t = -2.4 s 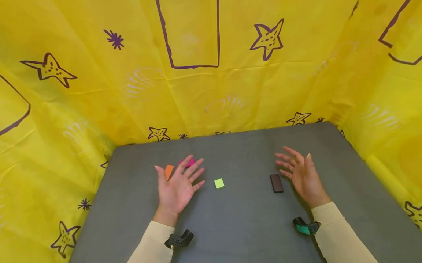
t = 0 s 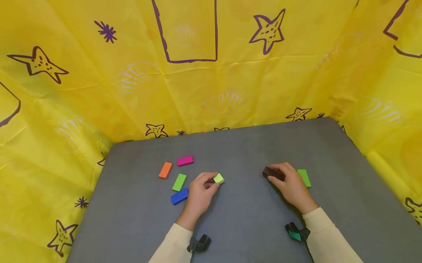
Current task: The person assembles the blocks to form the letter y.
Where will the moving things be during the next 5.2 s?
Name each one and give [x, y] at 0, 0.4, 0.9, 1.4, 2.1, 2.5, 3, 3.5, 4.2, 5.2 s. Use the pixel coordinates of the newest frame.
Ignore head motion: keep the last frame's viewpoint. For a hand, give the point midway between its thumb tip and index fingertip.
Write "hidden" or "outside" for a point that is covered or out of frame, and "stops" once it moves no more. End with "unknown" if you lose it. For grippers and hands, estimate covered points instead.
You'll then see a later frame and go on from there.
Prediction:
small light green square block: [219, 178] [217, 171] [222, 164] [223, 164] [226, 166] [227, 167] [227, 167] [227, 167] [230, 170] hidden
dark brown rectangular block: [273, 174] [264, 166] [246, 159] [238, 160] [235, 159] [234, 159] [234, 160] [234, 160] [236, 159] [231, 157]
left hand: [216, 180] [215, 172] [220, 165] [220, 166] [222, 169] [223, 170] [224, 170] [224, 170] [234, 176] [237, 177]
right hand: [268, 174] [259, 167] [241, 160] [237, 159] [238, 157] [237, 157] [237, 157] [237, 157] [253, 148] [329, 139]

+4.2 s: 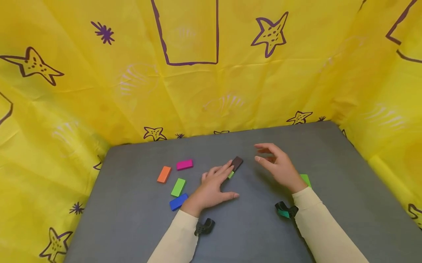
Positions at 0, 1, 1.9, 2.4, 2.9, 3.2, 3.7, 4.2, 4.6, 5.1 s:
green rectangular block: [306, 180] [306, 180] [306, 180] [305, 183] [305, 176] [305, 174] [302, 168] [286, 159] [268, 154] [251, 151]
right hand: [254, 152] [332, 144] [315, 168] [303, 181] [303, 175] [304, 172] [300, 168] [284, 159] [265, 154] [249, 150]

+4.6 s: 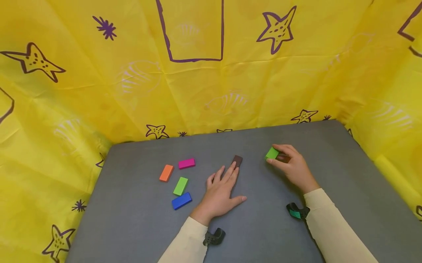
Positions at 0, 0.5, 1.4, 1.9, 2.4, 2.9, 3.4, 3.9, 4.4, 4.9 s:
green rectangular block: [272, 153] [255, 150] [245, 150] stops
right hand: [270, 154] [253, 149] [246, 148] [244, 150] [243, 150] [244, 155] [233, 181] [230, 188] [229, 189] unknown

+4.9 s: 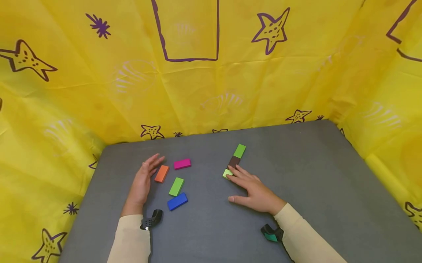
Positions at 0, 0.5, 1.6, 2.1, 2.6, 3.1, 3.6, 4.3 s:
orange rectangular block: [162, 174] [161, 174] [157, 168] [165, 163] [188, 163] [205, 161] [217, 161] [217, 160]
left hand: [149, 159] [160, 172] [155, 167] [164, 162] [188, 164] [205, 161] [217, 160] [213, 159]

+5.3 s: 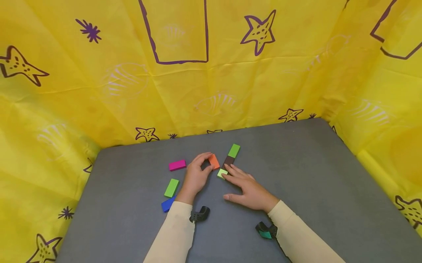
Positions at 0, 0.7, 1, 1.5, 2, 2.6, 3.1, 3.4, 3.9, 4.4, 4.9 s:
left hand: [211, 160] [212, 161] [212, 160] [204, 152] [170, 148] [139, 152] [152, 156] [158, 157] [169, 158] [176, 167] [177, 168]

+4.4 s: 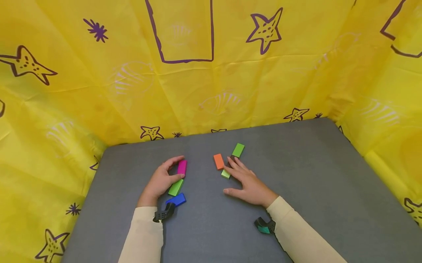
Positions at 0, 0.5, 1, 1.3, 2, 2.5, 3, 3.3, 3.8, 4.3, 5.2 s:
pink rectangular block: [182, 168] [182, 168] [177, 159] [181, 157] [188, 149] [197, 142] [207, 142] [210, 143] [213, 149] stops
left hand: [181, 166] [181, 167] [176, 160] [180, 157] [187, 148] [197, 141] [206, 141] [209, 142] [208, 144] [210, 144] [211, 143]

